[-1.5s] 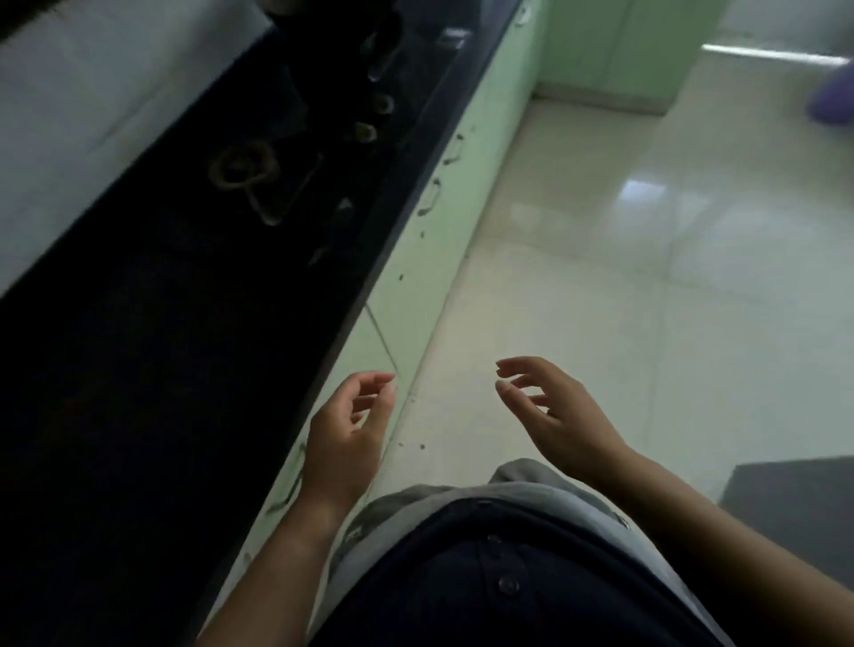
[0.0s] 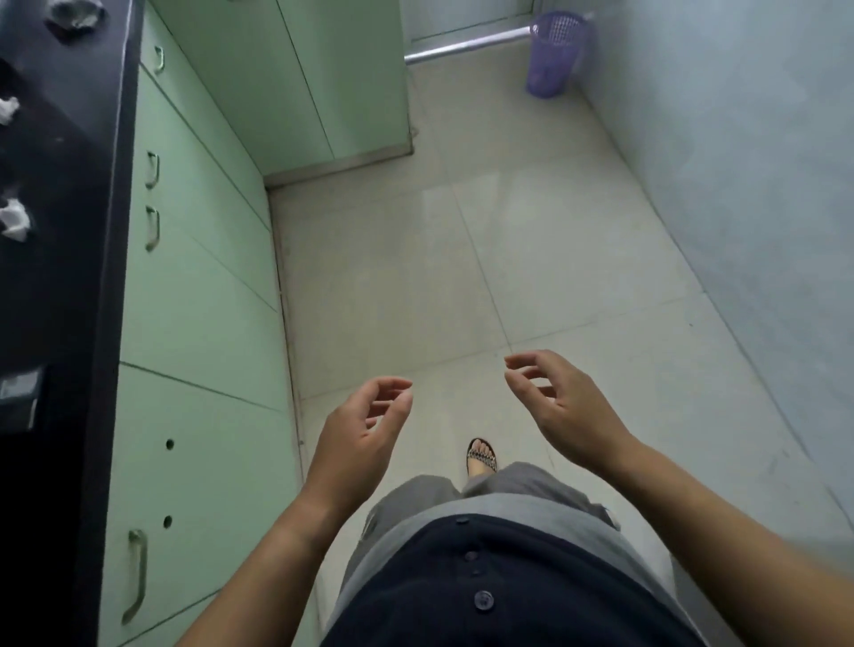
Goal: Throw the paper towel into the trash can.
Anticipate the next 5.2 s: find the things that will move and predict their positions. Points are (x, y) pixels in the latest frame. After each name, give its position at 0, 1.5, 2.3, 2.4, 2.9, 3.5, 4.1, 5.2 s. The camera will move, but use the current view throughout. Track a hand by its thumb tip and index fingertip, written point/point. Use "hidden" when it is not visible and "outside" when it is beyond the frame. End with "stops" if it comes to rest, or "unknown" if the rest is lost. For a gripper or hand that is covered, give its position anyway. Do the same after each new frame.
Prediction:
small crumpled white paper towel: (7, 109) (7, 109) (7, 109) (7, 109) (1, 111) (10, 96) outside (46, 248)
long crumpled white paper towel: (15, 219) (15, 219) (15, 219) (15, 219) (15, 219) (15, 219) (15, 219) (37, 242)
left hand: (409, 394)/(416, 388) (92, 4)/(103, 16) (56, 76)/(46, 86) (60, 85)/(42, 93) (76, 94)/(48, 104) (71, 88)/(43, 101) (4, 166)/outside (37, 259)/(17, 278)
right hand: (508, 371)/(502, 360) outside outside/(1, 24) outside outside outside outside (50, 234)/(19, 240)

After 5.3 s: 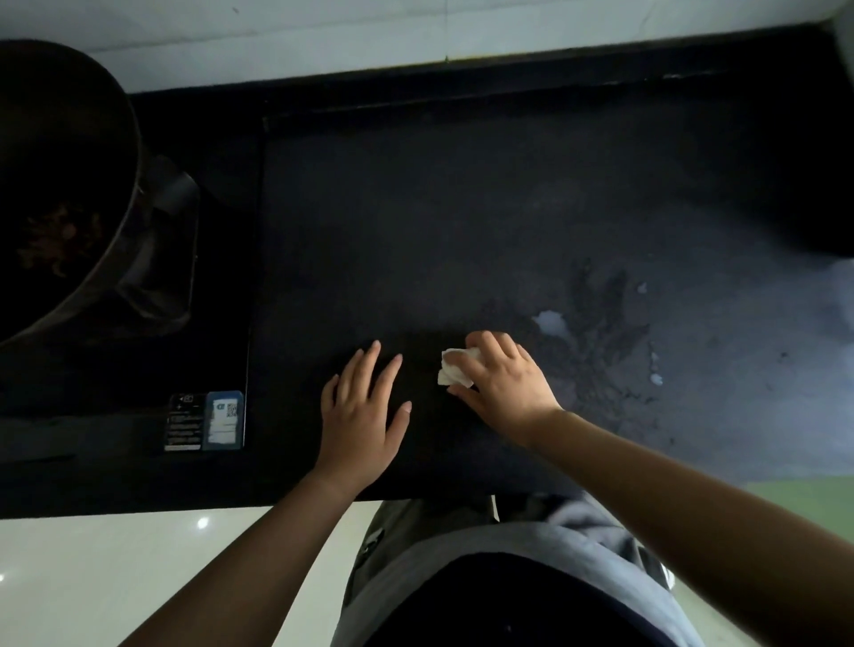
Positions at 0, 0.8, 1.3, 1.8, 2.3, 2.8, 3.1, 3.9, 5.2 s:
small crumpled white paper towel: (460, 364) (635, 444) outside outside hidden hidden hidden outside outside
long crumpled white paper towel: (455, 372) (641, 453) outside outside hidden hidden hidden outside outside
left hand: (406, 404)/(395, 362) (553, 441)/(536, 385) outside outside unknown
right hand: (455, 397)/(454, 361) (628, 445)/(633, 449) outside outside unknown

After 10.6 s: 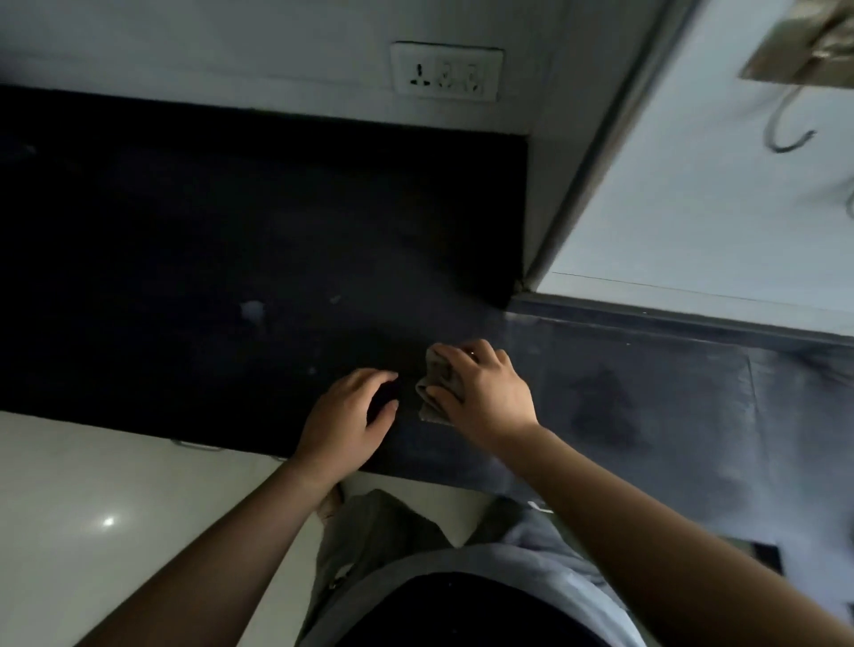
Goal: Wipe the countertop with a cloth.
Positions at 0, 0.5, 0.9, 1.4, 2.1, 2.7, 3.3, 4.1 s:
gray cloth: (444, 384) (370, 367) (334, 359) (315, 340) (322, 333) (299, 317) (239, 337) (240, 358)
left hand: (396, 398)/(396, 370) (209, 368)/(209, 334) (203, 367)/(210, 334) (203, 366)/(209, 334) (210, 361)/(207, 329) (170, 326)/(185, 300) (144, 340)/(165, 308) (120, 347)/(141, 313)
right hand: (431, 385)/(434, 340) (328, 376)/(350, 347) (299, 356)/(320, 334) (287, 341)/(296, 317) (297, 332)/(304, 308) (269, 309)/(283, 286) (199, 331)/(219, 309) (197, 352)/(216, 325)

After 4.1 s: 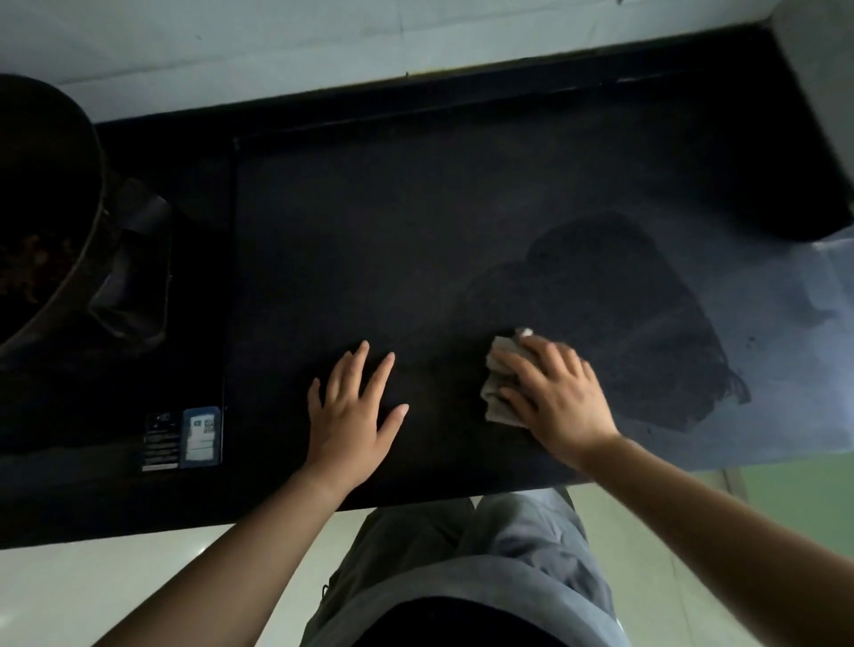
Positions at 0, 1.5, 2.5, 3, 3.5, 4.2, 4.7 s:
gray cloth: (511, 378) (613, 371) (669, 358) (625, 279) (708, 400) outside outside
left hand: (403, 406)/(388, 360) (416, 411)/(391, 363) (588, 414)/(557, 369) (587, 410)/(557, 369) (590, 414)/(561, 370) outside/(844, 432) outside
right hand: (505, 387)/(504, 351) (606, 376)/(611, 344) (667, 373)/(657, 335) (621, 284)/(619, 251) (706, 399)/(706, 360) outside outside

